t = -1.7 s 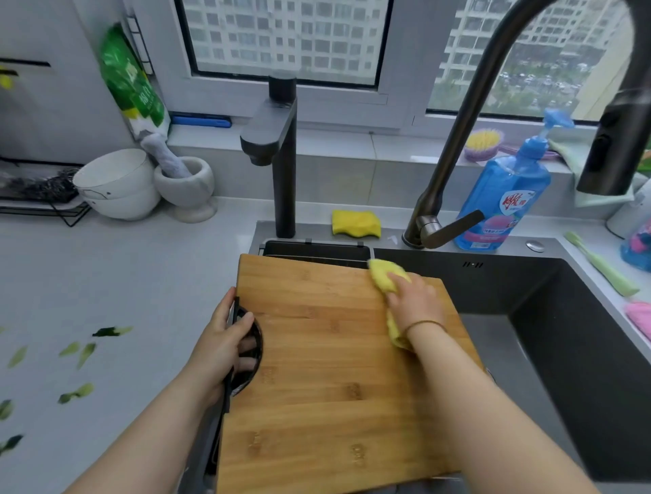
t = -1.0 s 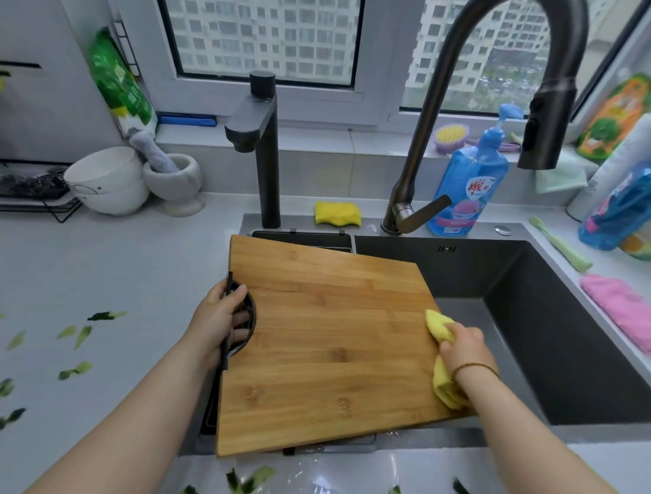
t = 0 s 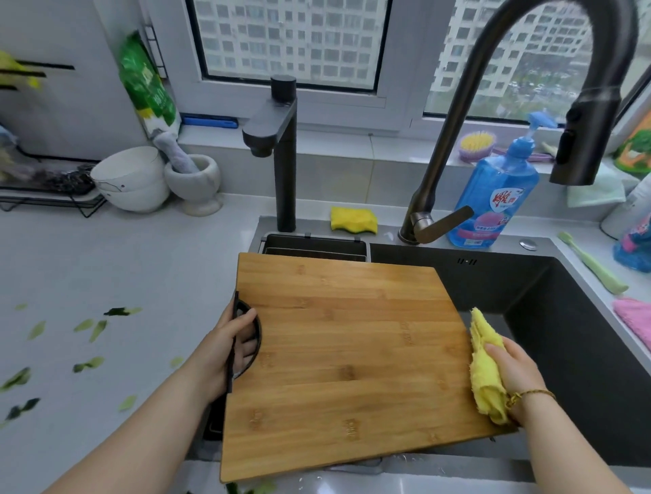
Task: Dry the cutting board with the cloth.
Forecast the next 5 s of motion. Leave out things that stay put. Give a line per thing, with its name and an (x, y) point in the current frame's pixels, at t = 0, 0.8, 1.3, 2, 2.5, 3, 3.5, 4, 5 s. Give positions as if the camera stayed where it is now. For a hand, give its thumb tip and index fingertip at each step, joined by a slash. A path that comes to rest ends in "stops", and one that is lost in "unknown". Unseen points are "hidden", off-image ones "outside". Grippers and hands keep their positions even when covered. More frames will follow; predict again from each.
bamboo cutting board: (351, 359) (268, 344) (276, 313) (279, 297) stops
yellow cloth: (487, 367) (407, 349) (402, 341) (350, 237) (281, 205) (269, 145) (271, 99) (259, 121) (262, 111)
left hand: (261, 306)/(261, 283) (156, 307)/(165, 307) (180, 268)/(187, 275) (212, 198)/(225, 196) (275, 128)/(273, 129) (243, 63)/(246, 59) (223, 25)/(229, 18) (223, 139)/(228, 112) (207, 122)/(214, 100)
right hand: (483, 345)/(483, 335) (406, 329)/(408, 314) (400, 318)/(405, 305) (348, 214)/(339, 202) (269, 147)/(249, 162) (299, 128)/(289, 118) (293, 61)/(285, 54) (278, 149)/(284, 110) (290, 127)/(287, 97)

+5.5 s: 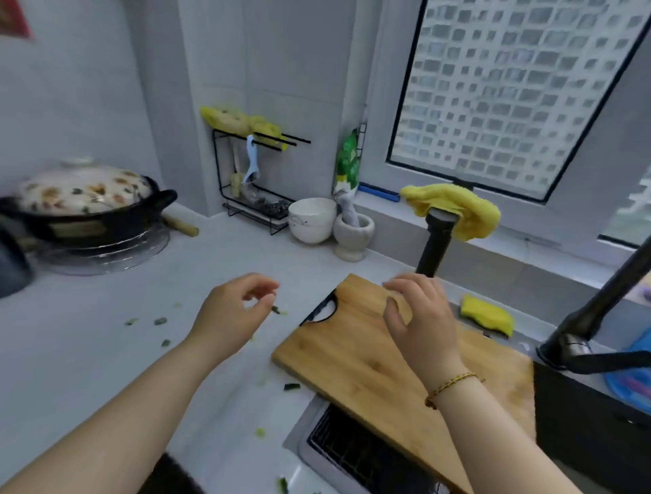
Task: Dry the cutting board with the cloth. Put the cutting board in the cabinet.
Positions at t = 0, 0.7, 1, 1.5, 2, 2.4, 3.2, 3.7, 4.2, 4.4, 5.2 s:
left hand: (273, 290)/(284, 287) outside unknown
right hand: (390, 297)/(384, 287) outside outside outside outside outside outside outside outside outside (521, 466)/(520, 476)

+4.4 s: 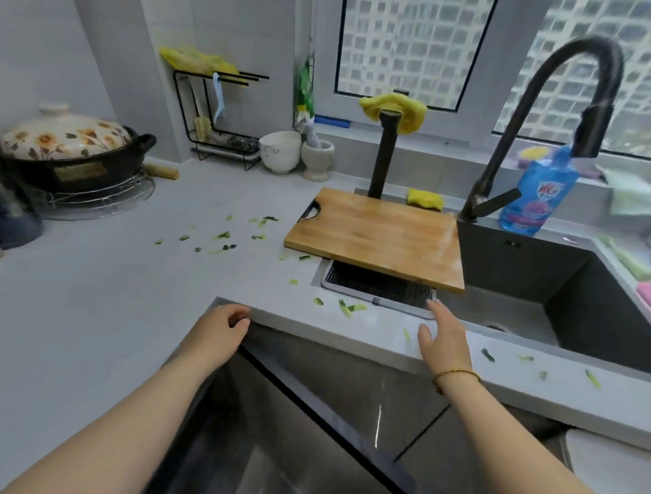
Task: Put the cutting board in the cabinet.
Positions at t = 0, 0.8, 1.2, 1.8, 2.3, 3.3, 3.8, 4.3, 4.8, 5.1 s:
bamboo cutting board: (384, 236) (378, 233) (376, 230) (366, 227) (309, 256) outside outside outside outside outside
left hand: (244, 315)/(247, 305) (313, 208)/(306, 213) (302, 207)/(302, 204) (303, 202)/(303, 213) (202, 208)/(228, 232) outside outside outside outside outside
right hand: (421, 324)/(424, 299) (454, 259)/(454, 270) (452, 255)/(454, 263) (458, 254)/(459, 261) (424, 248)/(418, 254) outside/(256, 432) outside/(385, 479) outside outside/(269, 493) (244, 491)/(241, 451)

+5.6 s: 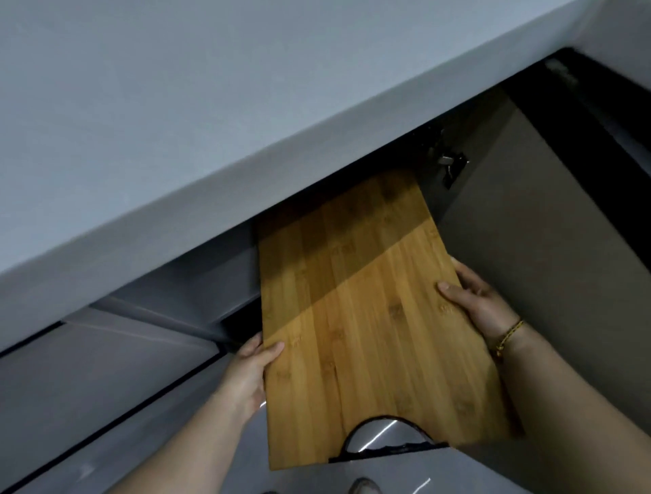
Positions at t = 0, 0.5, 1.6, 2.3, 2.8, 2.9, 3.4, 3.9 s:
bamboo cutting board: (366, 316) (340, 300) (332, 280) (299, 267) (291, 249) (292, 251) (289, 242) (270, 253)
grey cabinet door: (559, 255) (559, 255) (559, 255) (559, 255) (559, 255) (559, 255) (559, 255) (597, 360)
left hand: (290, 343)/(288, 326) (278, 352)/(282, 341) (278, 335)/(280, 330) (272, 354)/(274, 357) (234, 327)/(251, 322) (231, 315)/(249, 310) (239, 302)/(251, 293) (553, 400)/(580, 364)
right hand: (435, 286)/(430, 252) (401, 259)/(405, 237) (472, 359)/(441, 353) (406, 294)/(396, 288) (371, 255)/(361, 245) (365, 245)/(362, 245) (369, 242)/(364, 235) outside

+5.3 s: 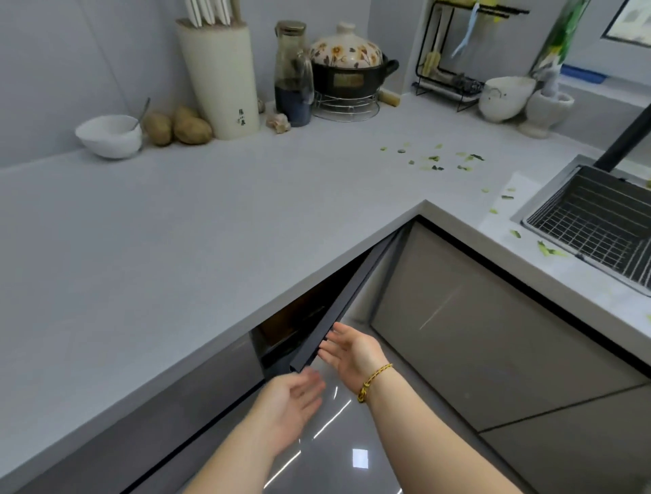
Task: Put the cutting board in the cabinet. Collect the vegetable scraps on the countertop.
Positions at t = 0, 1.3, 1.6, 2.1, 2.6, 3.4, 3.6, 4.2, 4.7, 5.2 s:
grey cabinet door: (346, 311) (360, 296) (360, 296) (360, 296) hidden hidden hidden hidden hidden hidden
small green cucumber scrap: (382, 149) (382, 149) (382, 149) (382, 149) (382, 149) (402, 145) (403, 142) (406, 134) (409, 127) (393, 122)
dark green cucumber scrap: (401, 151) (401, 151) (401, 151) (401, 151) (401, 151) (401, 151) (401, 151) (399, 151) (384, 129) hidden
left hand: (309, 383)/(320, 374) (375, 301)/(382, 290) (409, 207)/(421, 198) (384, 153)/(386, 147) (344, 133)/(356, 130) (376, 131)/(383, 125) (380, 135)/(385, 131) (400, 145)/(396, 147) (378, 132)/(381, 119) (379, 127)/(397, 120)
right hand: (332, 338)/(325, 326) (414, 246)/(407, 236) (465, 184)/(461, 178) (441, 157)/(436, 154) (383, 144)/(378, 144) (402, 143)/(398, 142) (402, 144)/(399, 146) (403, 144)/(410, 137) (406, 132)/(412, 127) (395, 115)/(389, 126)

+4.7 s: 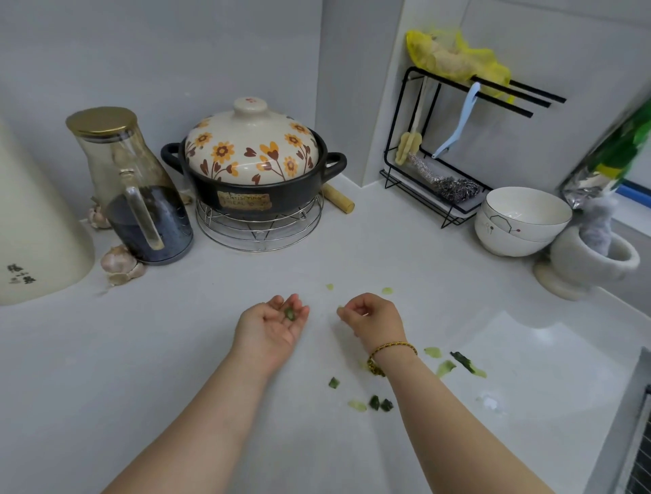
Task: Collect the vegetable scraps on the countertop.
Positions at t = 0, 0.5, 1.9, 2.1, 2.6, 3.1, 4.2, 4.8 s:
small green cucumber scrap: (340, 310) (301, 313) (282, 309) (284, 309) (280, 315) (288, 324) (338, 335) (285, 352)
dark green cucumber scrap: (290, 315) hidden (291, 311) (293, 311) (290, 316) (299, 324) (348, 334) (293, 351)
pale green cucumber peel: (398, 325) (398, 325) (398, 325) (398, 325) (398, 325) (394, 323) (335, 353) (284, 370)
left hand: (282, 312)/(282, 298) (289, 295)/(321, 290) (271, 298)/(295, 286) (277, 298)/(299, 286) (280, 285)/(296, 294) (281, 295)/(307, 299) (327, 309)/(357, 307) (277, 324)/(305, 323)
right hand: (337, 310)/(344, 314) (305, 301)/(300, 310) (396, 287)/(393, 288) (390, 288)/(386, 287) (397, 292)/(398, 293) (403, 325)/(396, 317) (395, 317)/(385, 305) (387, 364)/(384, 368)

